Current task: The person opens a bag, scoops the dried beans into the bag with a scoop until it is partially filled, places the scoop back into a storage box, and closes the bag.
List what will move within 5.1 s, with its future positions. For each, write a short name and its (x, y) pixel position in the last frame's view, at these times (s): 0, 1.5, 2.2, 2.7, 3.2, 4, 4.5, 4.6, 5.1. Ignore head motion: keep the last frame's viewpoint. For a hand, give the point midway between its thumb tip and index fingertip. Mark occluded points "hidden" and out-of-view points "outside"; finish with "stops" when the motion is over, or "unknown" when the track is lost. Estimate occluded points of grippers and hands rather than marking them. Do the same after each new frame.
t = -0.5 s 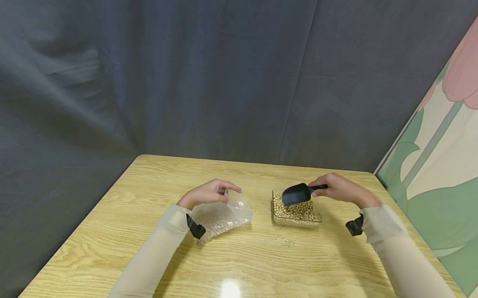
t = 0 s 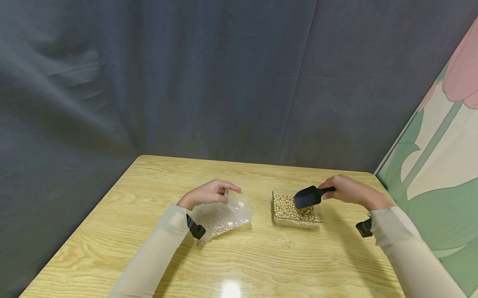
black plastic scoop: (310, 196) (317, 200) (310, 204) (308, 205) (308, 204) (305, 205) stops
right hand: (325, 195) (330, 202) (321, 205) (321, 205) (321, 204) (316, 205) (312, 208) stops

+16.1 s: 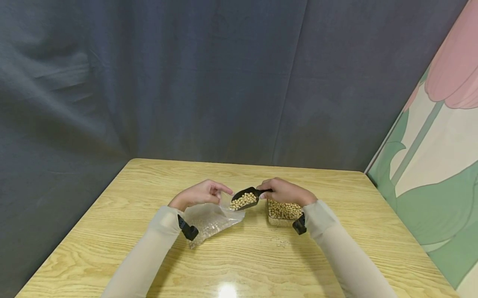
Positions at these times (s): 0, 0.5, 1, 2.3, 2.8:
black plastic scoop: (249, 198) (248, 198) (247, 198) (268, 190) (288, 188)
right hand: (263, 194) (262, 193) (261, 194) (284, 187) (304, 186)

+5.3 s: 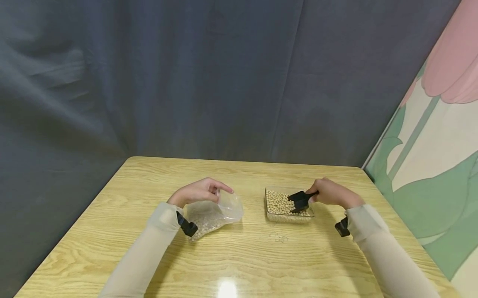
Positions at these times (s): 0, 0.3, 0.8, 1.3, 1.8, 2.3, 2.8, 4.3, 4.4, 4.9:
right hand: (312, 198) (310, 197) (307, 200) (303, 202) (302, 203) (303, 202) stops

